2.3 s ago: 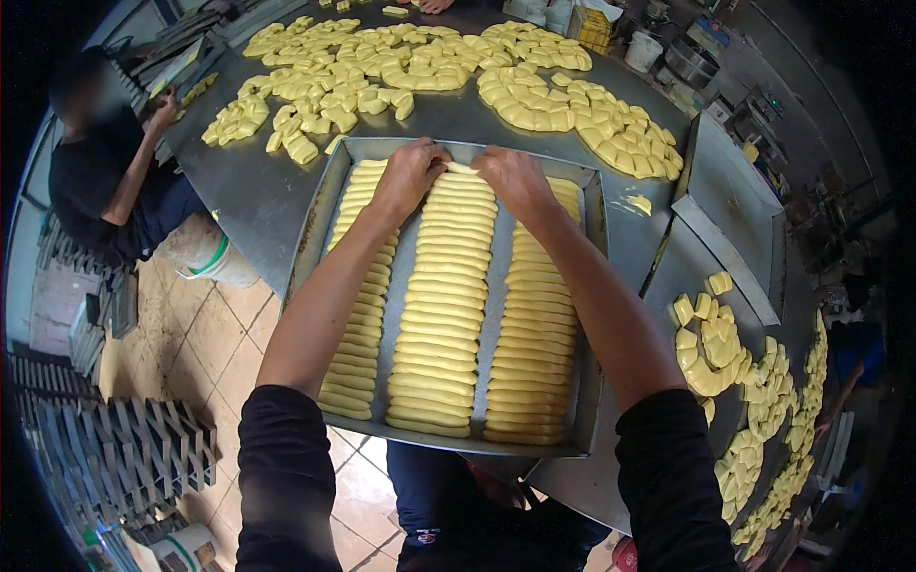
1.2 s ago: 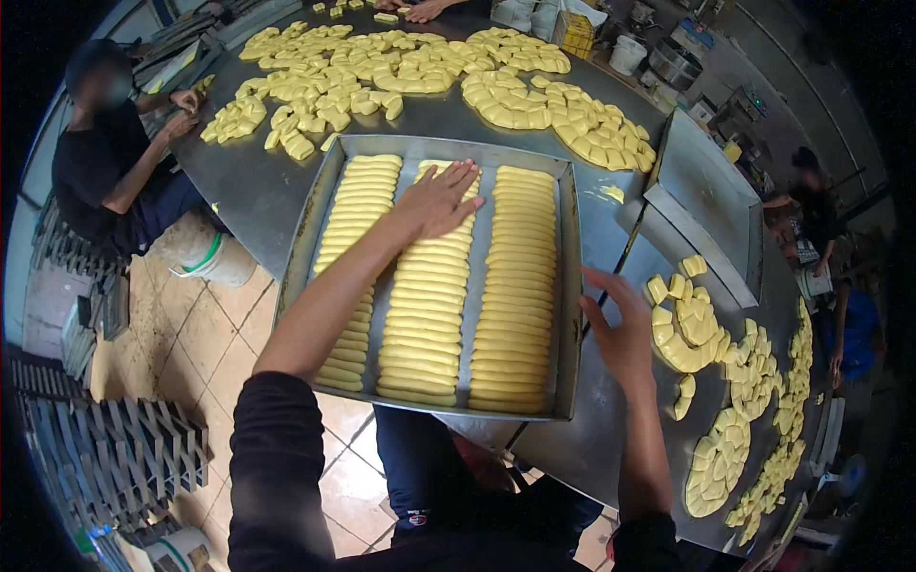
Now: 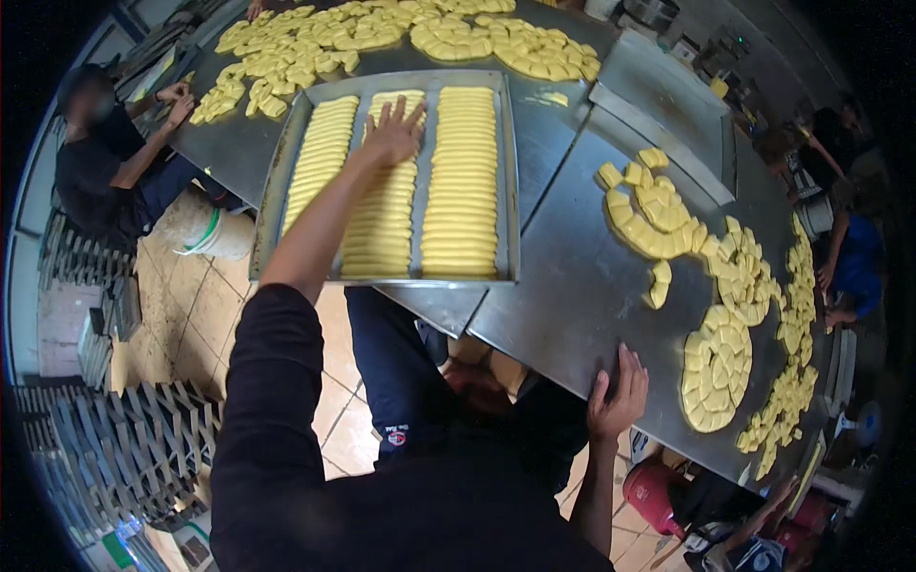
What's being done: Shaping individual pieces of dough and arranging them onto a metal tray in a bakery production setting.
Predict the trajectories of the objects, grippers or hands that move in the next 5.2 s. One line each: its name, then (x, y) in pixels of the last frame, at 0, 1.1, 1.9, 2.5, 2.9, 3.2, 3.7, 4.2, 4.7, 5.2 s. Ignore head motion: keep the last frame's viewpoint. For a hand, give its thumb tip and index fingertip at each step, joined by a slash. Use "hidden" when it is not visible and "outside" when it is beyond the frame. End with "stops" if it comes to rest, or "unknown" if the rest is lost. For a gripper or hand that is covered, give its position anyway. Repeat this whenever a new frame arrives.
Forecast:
metal tray filled with dough strips: (389, 174) (389, 174) (389, 174) (389, 174) (389, 174) (386, 172) (412, 179) (385, 178) (178, 327) (227, 539)
left hand: (423, 124)/(424, 103) (325, 406)/(317, 399) (368, 403)/(368, 391) (355, 374)/(348, 371) (366, 324)/(359, 300) (374, 301)/(377, 284) (403, 268)/(393, 267) (413, 304)/(385, 272) (265, 386)/(264, 371) (277, 536)/(276, 535)
right hand: (604, 370)/(624, 347) (606, 345)/(611, 333) (615, 355)/(618, 345) (584, 322)/(584, 307) (564, 221)/(560, 215) (529, 194)/(560, 194) (555, 197)/(578, 193) (415, 88)/(429, 75) (225, 204)/(235, 168) (165, 482)/(163, 482)

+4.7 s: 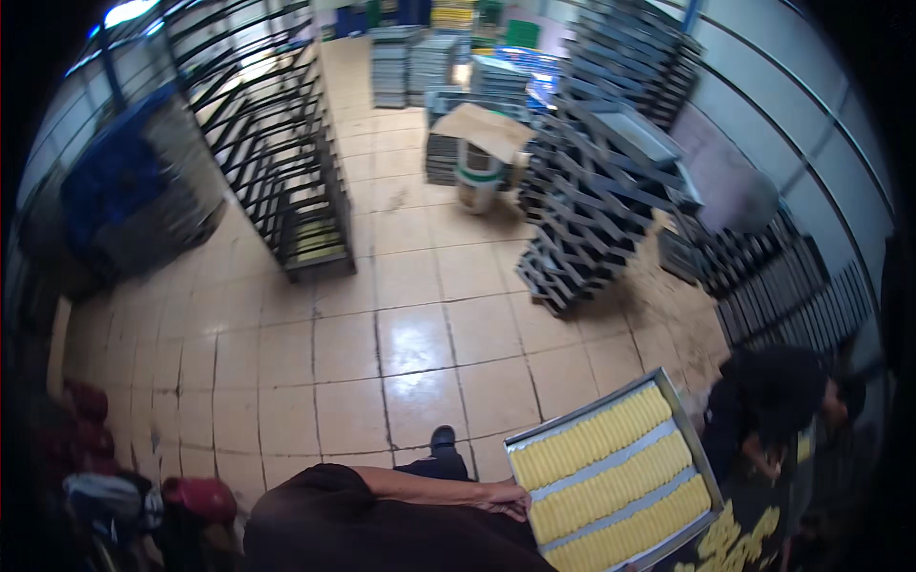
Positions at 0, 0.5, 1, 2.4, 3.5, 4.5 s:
metal tray filled with dough strips: (613, 479) (461, 302) (332, 291) (314, 285) (312, 237) hidden
left hand: (526, 508)/(535, 502) (431, 378)/(431, 363) (320, 350)/(315, 347) (273, 286)/(275, 285) (265, 384)/(269, 385) (494, 222)/(497, 235)
right hand: (629, 557)/(645, 561) (548, 314)/(549, 301) (396, 267)/(405, 275) (326, 329)/(334, 327) (387, 387)/(387, 387) (426, 407)/(433, 409)

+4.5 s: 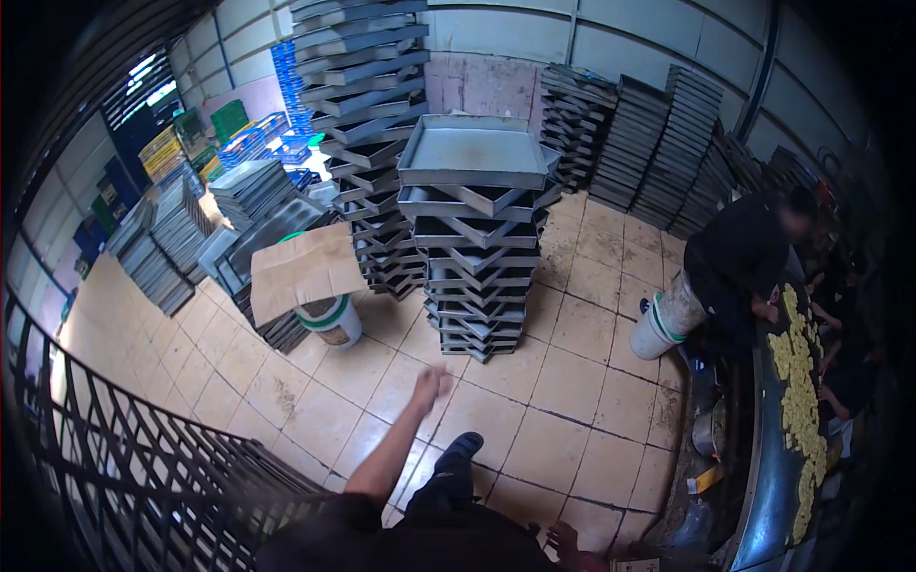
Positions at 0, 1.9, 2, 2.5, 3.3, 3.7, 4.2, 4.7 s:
empty metal tray: (472, 149) (763, 497) (761, 510) stops
left hand: (438, 364)/(447, 368) (725, 469)/(724, 472) (727, 489)/(726, 491) (712, 512)/(704, 510) (664, 466)/(660, 465) (676, 446)/(672, 441) (674, 482)/(675, 478) outside
right hand: (550, 528)/(552, 521) outside outside (656, 557)/(630, 559) (663, 556)/(654, 557) outside outside outside

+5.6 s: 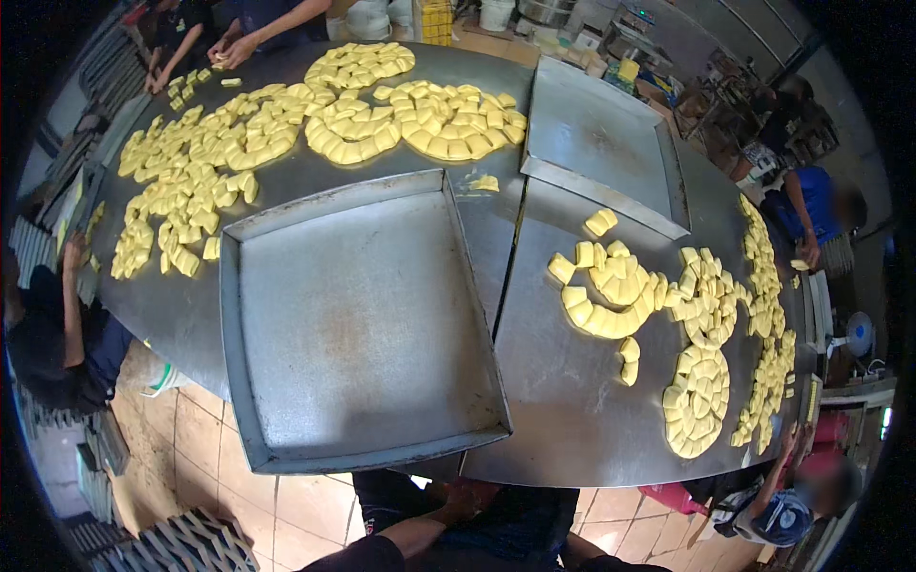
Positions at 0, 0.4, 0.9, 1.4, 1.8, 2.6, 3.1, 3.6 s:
flattened cardboard with red print: hidden hidden (568, 502) (565, 503) (570, 506) (589, 532) stops
left hand: (462, 525)/(474, 505) (475, 490)/(474, 473) (470, 475)/(475, 461) (450, 472)/(465, 459) (453, 478)/(456, 460) (453, 477)/(448, 470) (505, 465)/(501, 464) (519, 434)/(517, 419)
right hand: (564, 424)/(566, 415) (548, 433)/(548, 424) (554, 490)/(554, 482) (556, 471)/(555, 465) (557, 457)/(554, 453) (639, 472)/(627, 475) (599, 433)/(600, 430) (619, 346)/(630, 333)

